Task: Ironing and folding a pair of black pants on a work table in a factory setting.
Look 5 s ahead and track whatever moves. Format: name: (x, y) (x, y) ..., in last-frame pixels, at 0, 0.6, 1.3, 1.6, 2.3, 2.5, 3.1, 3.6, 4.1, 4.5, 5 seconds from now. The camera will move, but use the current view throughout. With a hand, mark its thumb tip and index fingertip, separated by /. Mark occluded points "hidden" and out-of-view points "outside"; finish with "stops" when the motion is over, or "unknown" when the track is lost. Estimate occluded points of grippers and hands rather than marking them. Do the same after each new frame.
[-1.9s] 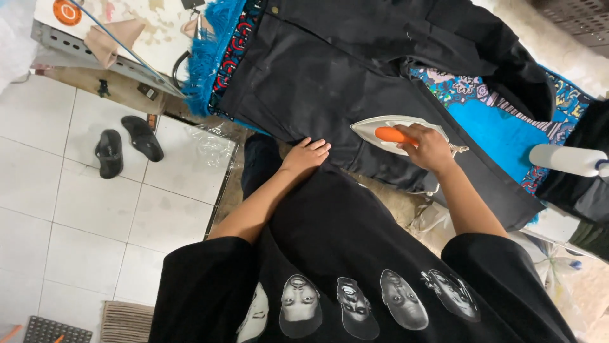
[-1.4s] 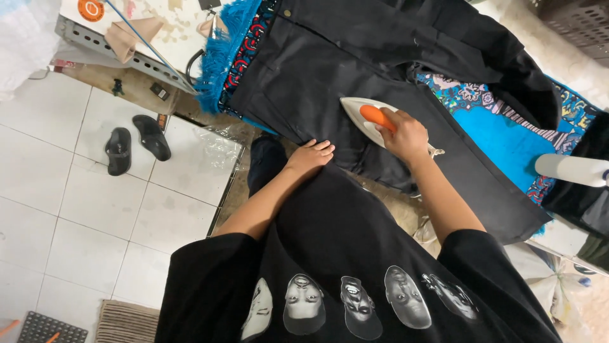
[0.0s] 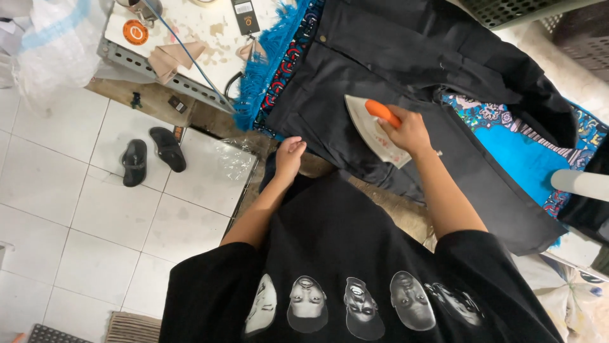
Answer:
white iron with orange handle: (383, 129) (347, 148) (318, 159) (323, 164) (320, 147) (322, 155) (380, 250) (486, 280) outside (596, 265) (591, 260)
black cargo pants: (409, 95) (403, 95) (402, 91) (399, 97) (400, 94) (402, 97) (405, 92) (410, 92) (419, 90) (417, 96) (427, 104)
left hand: (305, 143)/(300, 138) (289, 125)/(278, 121) (276, 126)/(271, 125) (271, 128)/(268, 128) (273, 128)/(267, 127) (273, 127)/(267, 127) (293, 130)/(288, 127) (312, 130)/(303, 128) (359, 137)/(357, 130) (344, 143)/(337, 133) (337, 129)/(339, 121)
right hand: (378, 121)/(383, 107) (344, 158)/(349, 140) (307, 173)/(318, 159) (311, 177)/(324, 165) (306, 155)/(320, 142) (307, 165)/(319, 151) (381, 251)/(385, 258) (481, 288)/(484, 291) (588, 277)/(598, 282) (588, 264)/(601, 279) (532, 226)/(494, 228)

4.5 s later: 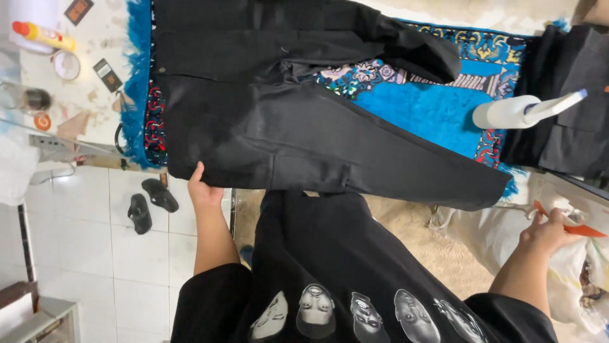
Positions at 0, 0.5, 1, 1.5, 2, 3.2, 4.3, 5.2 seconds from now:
black cargo pants: (276, 91) (286, 95) (278, 115) (274, 134) (279, 114) (286, 99) (299, 118) (281, 124)
left hand: (200, 161)/(201, 152) (174, 153)/(186, 143) (148, 171)/(153, 159) (181, 202)/(170, 194) (209, 206)/(206, 205) (249, 129)/(233, 114) (172, 63)/(153, 69) (127, 87)/(107, 88)
right hand: (556, 211)/(586, 225) (462, 183)/(440, 194) (499, 227)/(502, 235) (445, 246)/(441, 253) (374, 236)/(390, 237) (465, 66)/(456, 50) (459, 91)/(460, 76) (463, 84)/(477, 67)

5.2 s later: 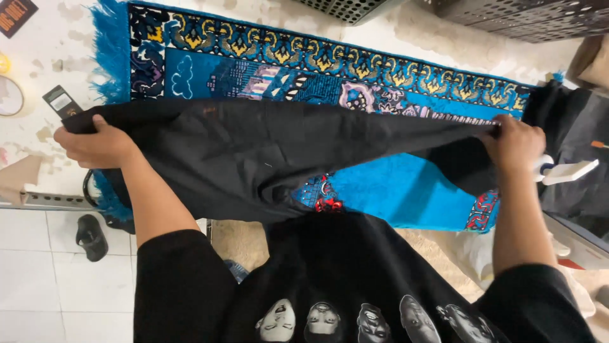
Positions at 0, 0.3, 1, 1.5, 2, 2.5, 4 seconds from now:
black cargo pants: (281, 152) (280, 137) (270, 130) (295, 143) (276, 142) (300, 139) (298, 170)
left hand: (93, 120)/(65, 126) (298, 143)/(279, 123) (295, 158)/(306, 135) (347, 168)/(349, 143) (410, 184)/(419, 174) (459, 161)/(460, 163) (257, 221)/(276, 197)
right hand: (480, 133)/(495, 120) (468, 106)/(505, 95) (458, 113)/(466, 112) (467, 206)/(478, 203) (401, 233)/(418, 228) (443, 222)/(457, 218) (482, 205)/(492, 201)

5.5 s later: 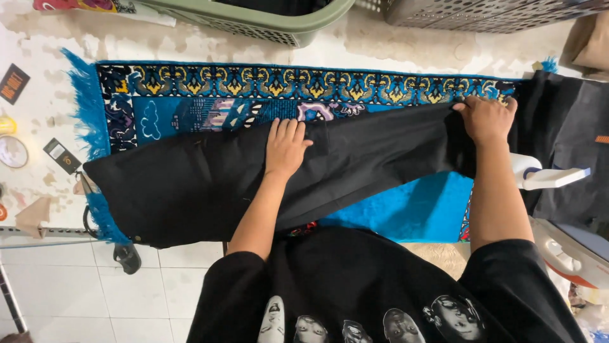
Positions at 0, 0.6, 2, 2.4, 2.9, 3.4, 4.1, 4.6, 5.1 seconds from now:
black cargo pants: (290, 171) (303, 166) (289, 164) stops
left hand: (312, 141)/(302, 126) (348, 141)/(349, 117) (277, 234)/(270, 216) (267, 262)/(262, 232) (291, 148)/(289, 126) (146, 154)/(127, 141) (131, 160)/(116, 145) (292, 164)/(271, 144) (343, 185)/(330, 158)
right hand: (454, 101)/(470, 107) (454, 86)/(482, 63) (384, 132)/(410, 113) (384, 131)/(412, 111) (299, 144)/(296, 117) (303, 140)/(308, 110) (476, 88)/(495, 72) (340, 166)/(349, 137) (447, 133)/(470, 116)

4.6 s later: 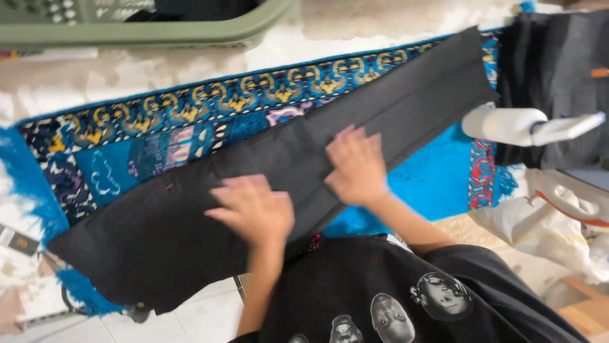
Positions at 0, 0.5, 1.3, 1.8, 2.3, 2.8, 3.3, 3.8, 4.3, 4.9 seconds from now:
white spray bottle: (514, 126) (514, 126) (514, 126) (515, 125) (378, 268) (351, 305) (271, 309) (327, 288) (403, 233) (427, 156)
left hand: (274, 187)/(245, 172) (335, 193)/(314, 168) (337, 254)/(339, 232) (273, 276)/(281, 242) (260, 243)/(241, 233) (207, 276)/(208, 276) outside (200, 318)/(212, 313) (246, 313)/(244, 304) (284, 305)/(289, 303)
right hand: (326, 173)/(328, 141) (430, 109)/(451, 85) (462, 126)/(487, 134) (525, 114)/(581, 120) (366, 286)/(358, 264) (337, 322)/(329, 307) (260, 332)/(246, 310) (309, 300)/(302, 275) (389, 227)/(392, 213) (414, 150)/(416, 136)

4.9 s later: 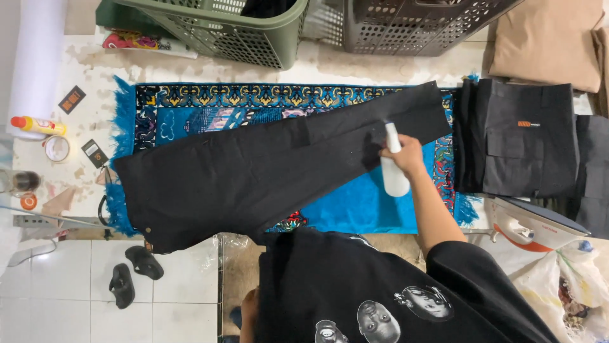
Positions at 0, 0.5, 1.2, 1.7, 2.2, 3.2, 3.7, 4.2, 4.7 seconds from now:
white iron with orange handle: (531, 227) (531, 227) (531, 227) (531, 227) (531, 227) (531, 227) (531, 227) (536, 226) (421, 280)
white spray bottle: (394, 165) (390, 188) (387, 224) (330, 233) (288, 238) (463, 187) stops
left hand: (258, 281)/(263, 288) (265, 289)/(270, 290) (267, 280)/(269, 284) (244, 268)/(245, 271) (228, 290)/(230, 294) (270, 221)/(253, 202) (267, 228)/(273, 216) (256, 236)/(250, 211) (253, 239)/(261, 212)
right hand: (381, 153)/(385, 145) (374, 176)/(380, 162) (374, 222)/(374, 208) (321, 243)/(314, 226) (279, 254)/(269, 239) (470, 175)/(507, 177) (482, 232)/(528, 252) (527, 228)/(538, 234) (424, 288)/(430, 280)

